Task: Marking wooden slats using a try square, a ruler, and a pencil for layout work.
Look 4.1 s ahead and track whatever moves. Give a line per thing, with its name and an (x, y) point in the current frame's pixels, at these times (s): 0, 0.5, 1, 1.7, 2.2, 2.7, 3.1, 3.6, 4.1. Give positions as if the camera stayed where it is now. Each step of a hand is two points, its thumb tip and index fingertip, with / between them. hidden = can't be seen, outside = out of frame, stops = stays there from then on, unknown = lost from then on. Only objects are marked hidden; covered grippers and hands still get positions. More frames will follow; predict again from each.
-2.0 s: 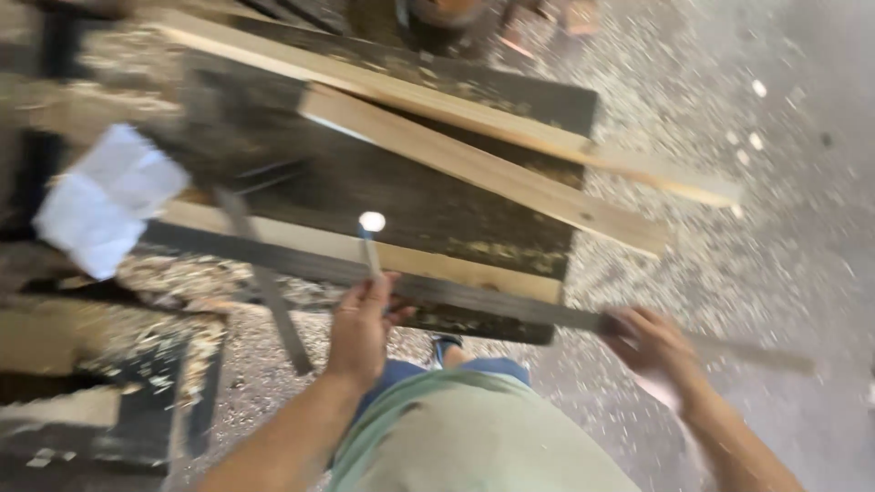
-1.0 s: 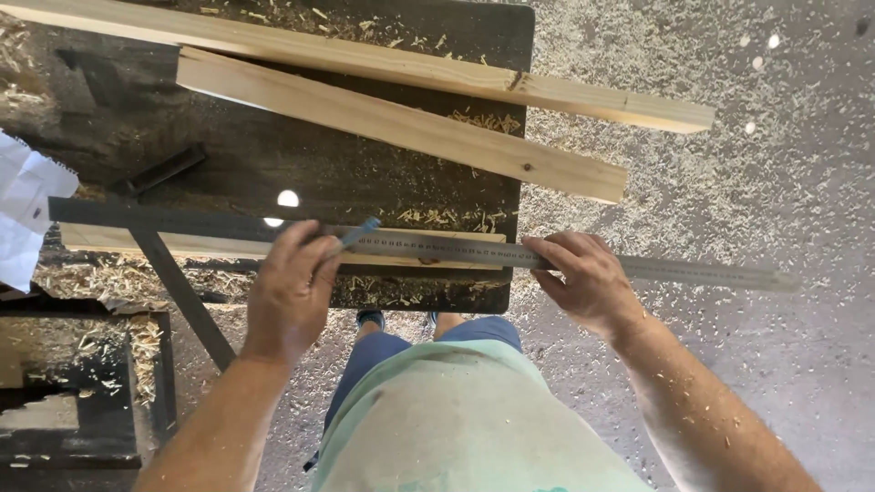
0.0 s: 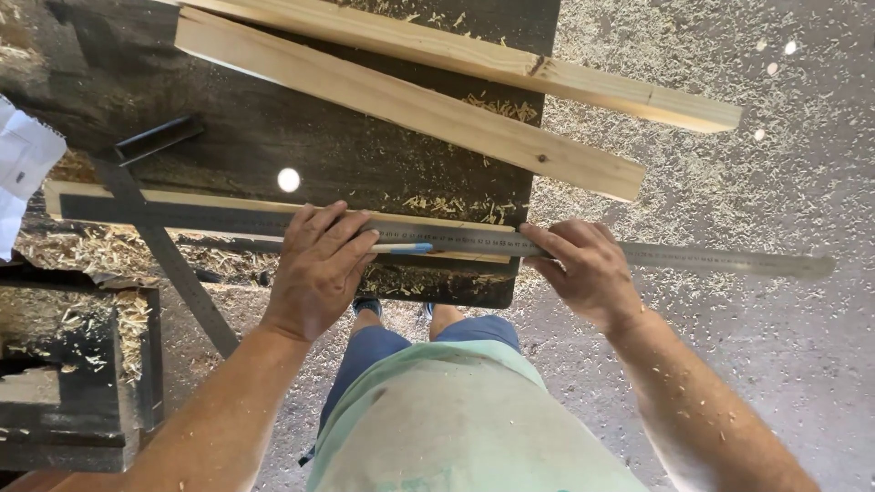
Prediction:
long steel ruler: (446, 238) (457, 238) (458, 237) (465, 236) stops
white pen with blue cap: (396, 249) (409, 251) (417, 250) (431, 248) stops
left hand: (378, 252)/(378, 236) (388, 244)/(392, 232) (393, 241)/(399, 232) (407, 239)/(412, 229) stops

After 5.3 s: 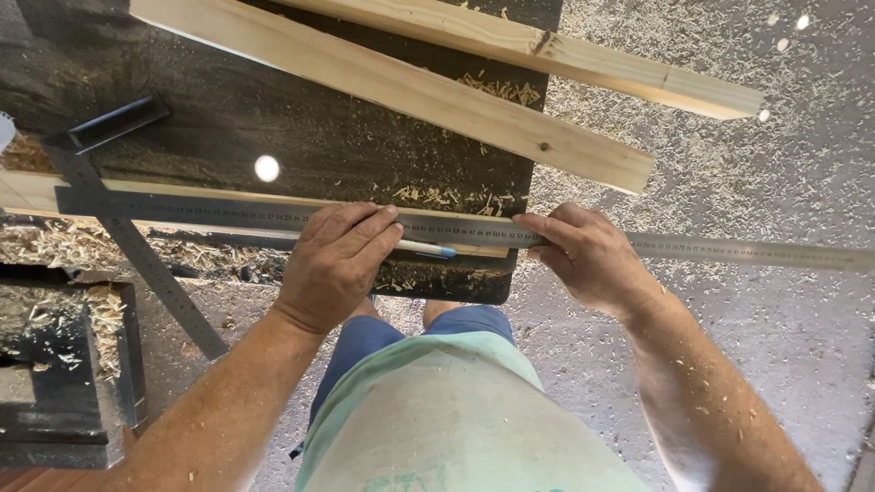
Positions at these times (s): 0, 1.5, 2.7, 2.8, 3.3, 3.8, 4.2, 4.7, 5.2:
long steel ruler: (463, 230) (463, 233) (462, 232) (463, 233) (465, 233) (465, 232) (468, 233) (477, 236) (406, 240)
left hand: (389, 235)/(401, 226) (390, 239)/(402, 230) (391, 238)/(401, 229) (391, 238)/(401, 228) (390, 238)/(399, 228) (389, 237)/(401, 228) (392, 238)/(396, 229) (394, 245)/(396, 237) (369, 256)/(387, 239)
right hand: (536, 249)/(520, 220) (535, 251)/(519, 219) (535, 250)/(518, 218) (535, 250)/(519, 216) (536, 250)/(518, 218) (536, 250)/(516, 217) (538, 251)/(521, 216) (527, 266)/(516, 205) (445, 275)/(429, 242)

